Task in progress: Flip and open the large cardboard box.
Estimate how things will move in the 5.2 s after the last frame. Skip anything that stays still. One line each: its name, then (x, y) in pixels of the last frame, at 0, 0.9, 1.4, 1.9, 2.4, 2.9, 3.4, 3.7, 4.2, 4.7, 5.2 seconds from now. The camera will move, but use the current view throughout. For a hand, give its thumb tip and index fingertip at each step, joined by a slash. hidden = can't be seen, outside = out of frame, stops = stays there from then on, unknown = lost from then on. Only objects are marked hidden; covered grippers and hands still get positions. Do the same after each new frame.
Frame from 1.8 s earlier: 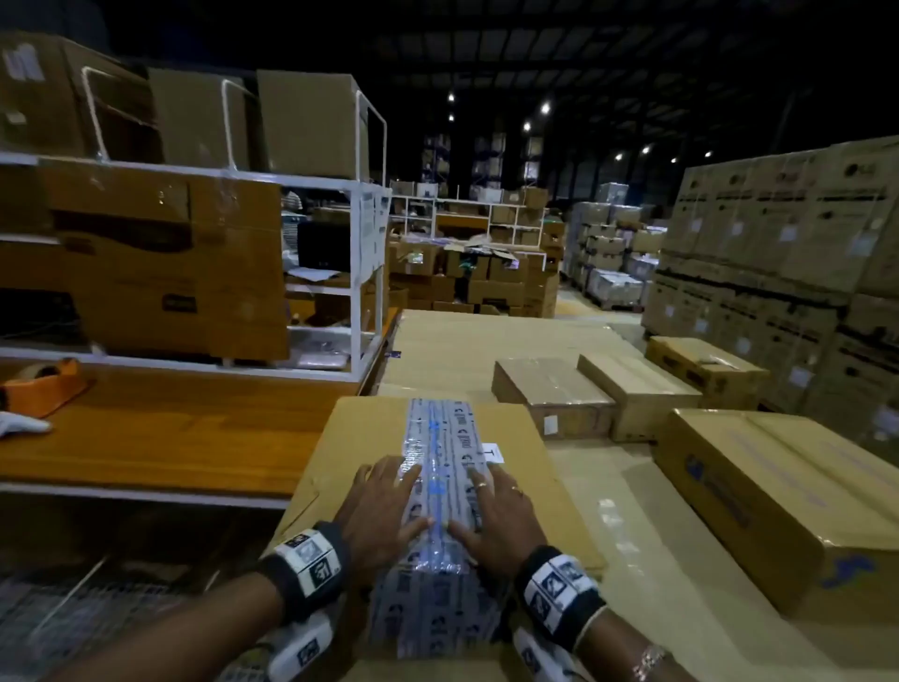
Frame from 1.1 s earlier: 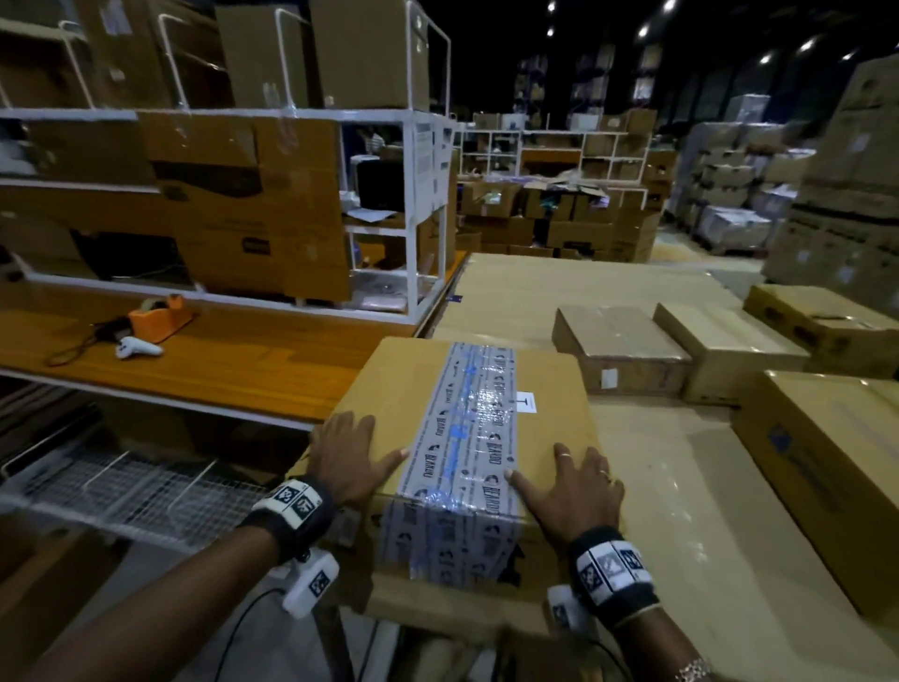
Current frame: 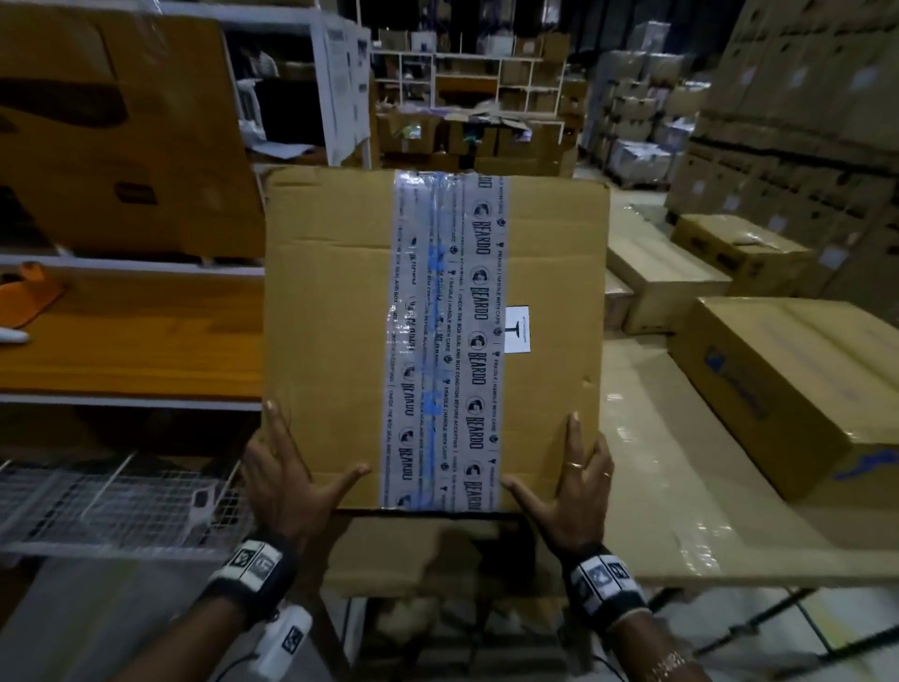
large cardboard box with printed tape: (435, 345) (423, 375) (417, 382) (408, 381) (425, 437) (428, 434) (434, 416) (428, 421) (418, 424) (471, 376) (460, 393)
left hand: (366, 460)/(271, 404) (347, 358)/(272, 224) (292, 297)/(258, 254) (243, 301)/(179, 229) (250, 485)/(151, 356) (311, 554)/(267, 458) (324, 508)/(306, 436) (368, 456)/(378, 429) (476, 382)/(508, 333) (562, 397)/(590, 373) (569, 396)/(573, 380)
right hand: (504, 479)/(577, 417) (486, 348)/(561, 235) (497, 324)/(546, 272) (585, 299)/(663, 233) (572, 508)/(658, 384) (525, 546)/(602, 444) (475, 506)/(502, 449) (433, 508)/(432, 477) (502, 428)/(519, 371) (594, 424)/(625, 386) (589, 416)/(597, 398)

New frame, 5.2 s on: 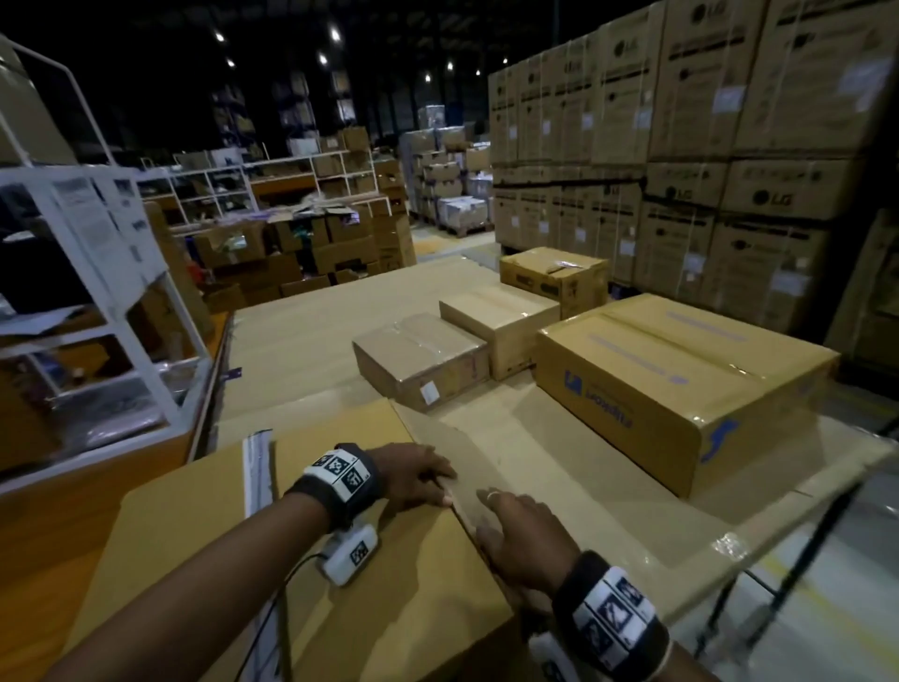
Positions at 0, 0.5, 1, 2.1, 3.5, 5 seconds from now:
large cardboard box with printed tape: (323, 562) (322, 555) (319, 593) outside (212, 655) (245, 653)
left hand: (451, 499)/(453, 472) (431, 470)/(434, 441) (403, 489)/(404, 456) outside outside outside/(109, 606)
right hand: (473, 524)/(477, 493) (441, 495)/(451, 482) (438, 526)/(430, 495) (126, 649)/(60, 588) (62, 679)/(49, 665) (263, 609)/(283, 544)

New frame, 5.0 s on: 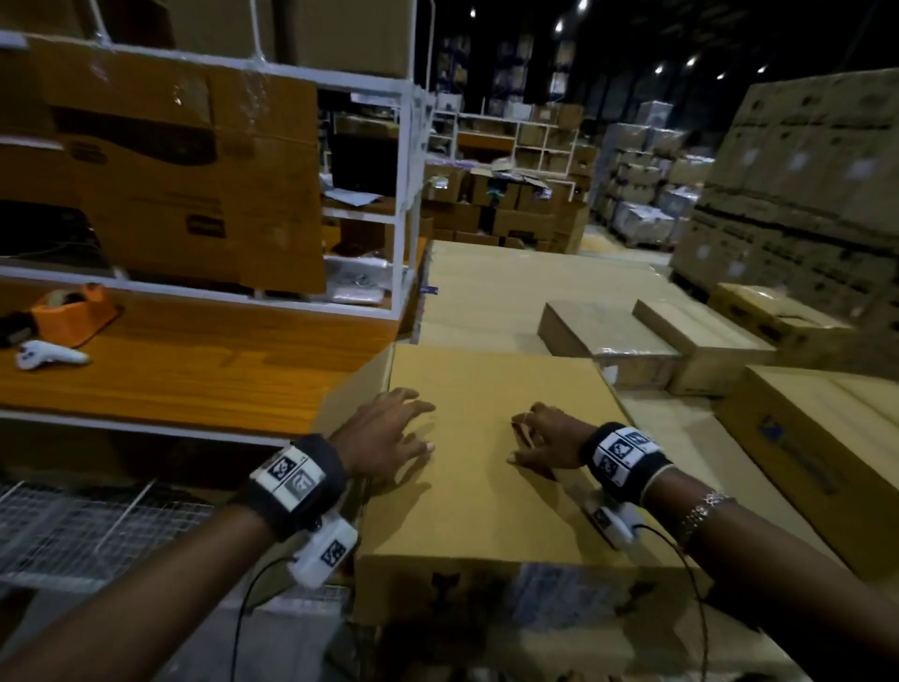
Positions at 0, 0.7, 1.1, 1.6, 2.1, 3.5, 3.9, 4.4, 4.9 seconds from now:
large cardboard box with printed tape: (499, 478) (520, 490) (514, 515) (503, 491) (493, 484) (499, 506) (484, 501) (477, 472) (476, 443)
left hand: (434, 443)/(435, 402) (533, 428)/(507, 424) outside/(546, 681) outside/(527, 633) (532, 576)/(504, 575) (513, 457)/(499, 441) (485, 469)/(466, 447) (496, 378)/(492, 338) (477, 366)/(482, 331)
right hand: (510, 458)/(518, 424) (676, 451)/(655, 423) outside outside/(610, 642) (559, 574)/(539, 550) (526, 455)/(519, 442) (517, 480)/(521, 451) (525, 400)/(528, 342) (500, 362)/(490, 334)

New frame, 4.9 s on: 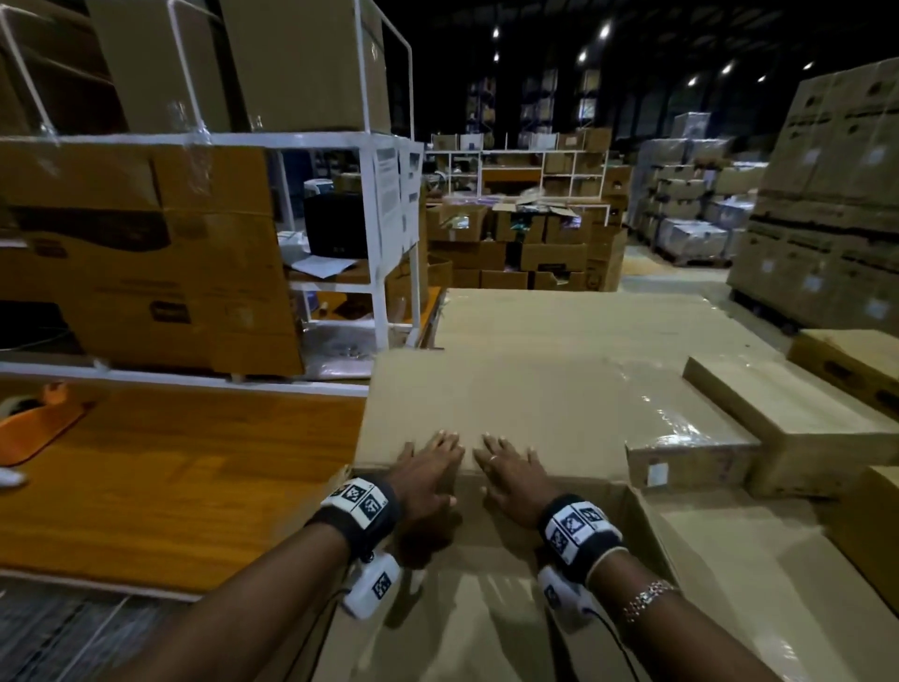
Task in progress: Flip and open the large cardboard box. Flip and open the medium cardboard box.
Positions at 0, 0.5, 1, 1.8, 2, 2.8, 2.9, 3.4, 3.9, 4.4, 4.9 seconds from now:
large cardboard box with printed tape: (485, 562) (474, 611) (479, 624) outside outside outside outside stops
medium cardboard box with blue logo: (871, 527) (871, 527) (871, 527) (871, 527) (871, 527) (871, 527) (871, 527) (871, 527) (871, 527) outside outside
left hand: (454, 497)/(464, 441) (441, 478)/(449, 469) (445, 482)/(451, 460) outside outside outside outside outside outside outside outside
right hand: (488, 488)/(476, 443) (521, 481)/(504, 471) (537, 501)/(518, 463) outside outside outside outside outside outside outside outside

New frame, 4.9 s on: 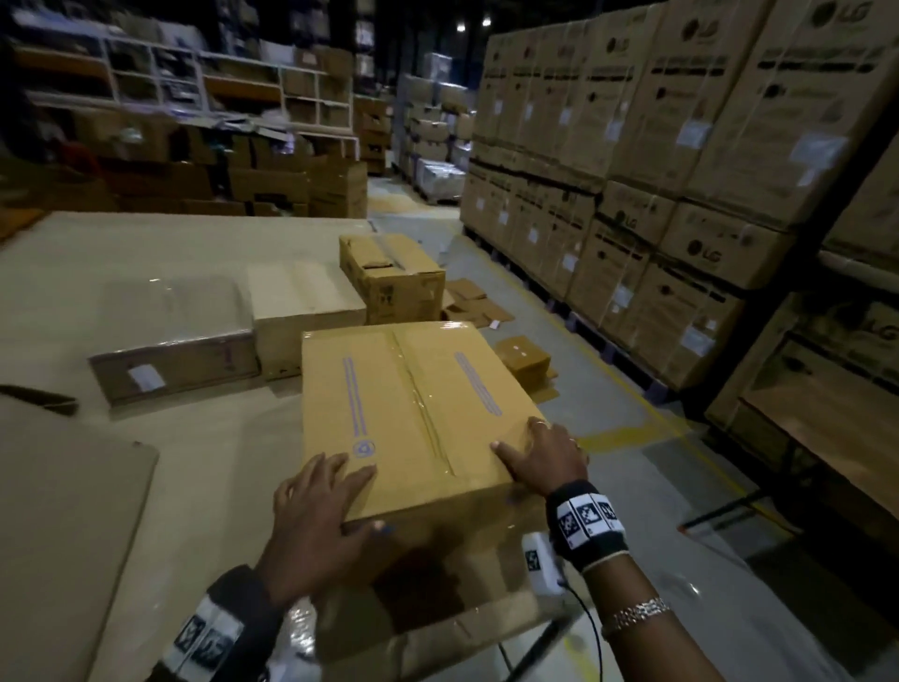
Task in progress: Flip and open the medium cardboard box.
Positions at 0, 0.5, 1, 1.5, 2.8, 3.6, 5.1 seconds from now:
medium cardboard box with blue logo: (414, 429) (381, 419) (369, 418) (350, 434) (333, 462) (320, 483) (355, 521)
left hand: (380, 522)/(375, 468) (328, 445)/(257, 414) (321, 480)/(249, 424) (264, 651)/(190, 505) (212, 407)/(183, 267) (76, 677)/outside (336, 525)/(354, 484)
right hand: (492, 438)/(532, 419) (422, 455)/(462, 410) (427, 495)/(461, 427) (429, 617)/(527, 491) (446, 422)/(496, 316) (475, 625)/(565, 560) (420, 598)/(407, 559)

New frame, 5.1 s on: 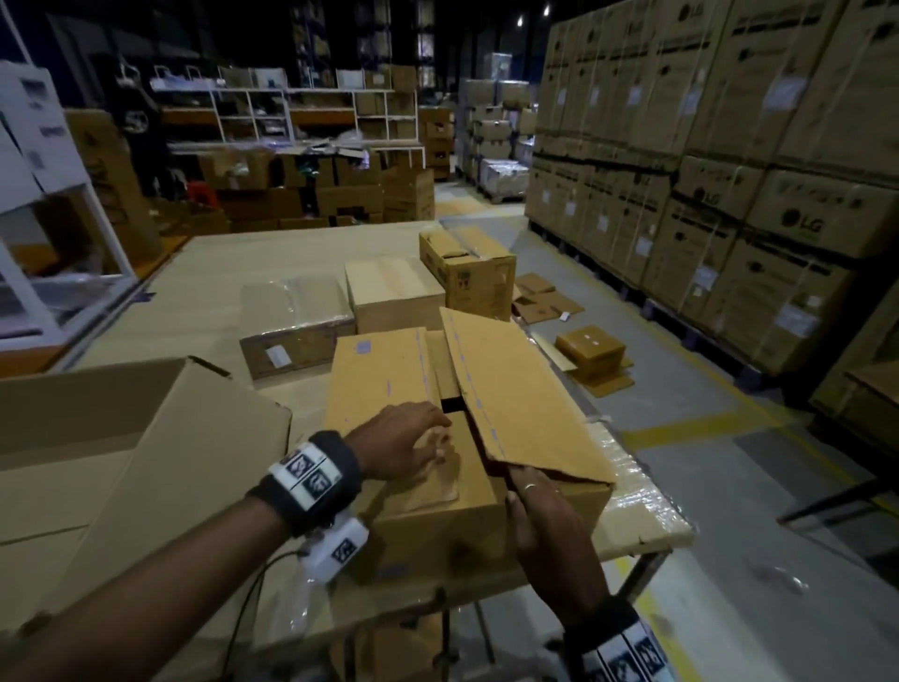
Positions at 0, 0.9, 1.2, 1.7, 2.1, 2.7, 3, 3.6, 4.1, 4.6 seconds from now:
medium cardboard box with blue logo: (457, 436) (460, 442) (460, 432) (465, 438) (451, 429) (441, 442) (461, 435) (431, 438) (448, 435) (451, 443)
left hand: (440, 446)/(450, 419) (563, 418)/(578, 416) (570, 417)/(577, 411) (547, 398)/(558, 393) (514, 394)/(524, 378) (397, 528)/(379, 455) (375, 474)/(341, 431) (330, 518)/(156, 545) (354, 490)/(316, 473) (344, 486)/(324, 461)
right hand: (510, 497)/(497, 472) (594, 454)/(589, 440) (593, 449)/(586, 437) (566, 424)/(567, 427) (543, 408)/(540, 391) (468, 461)/(467, 459) (421, 413)/(380, 375) (350, 435)/(298, 436) (351, 441)/(327, 447) (351, 431)/(326, 420)

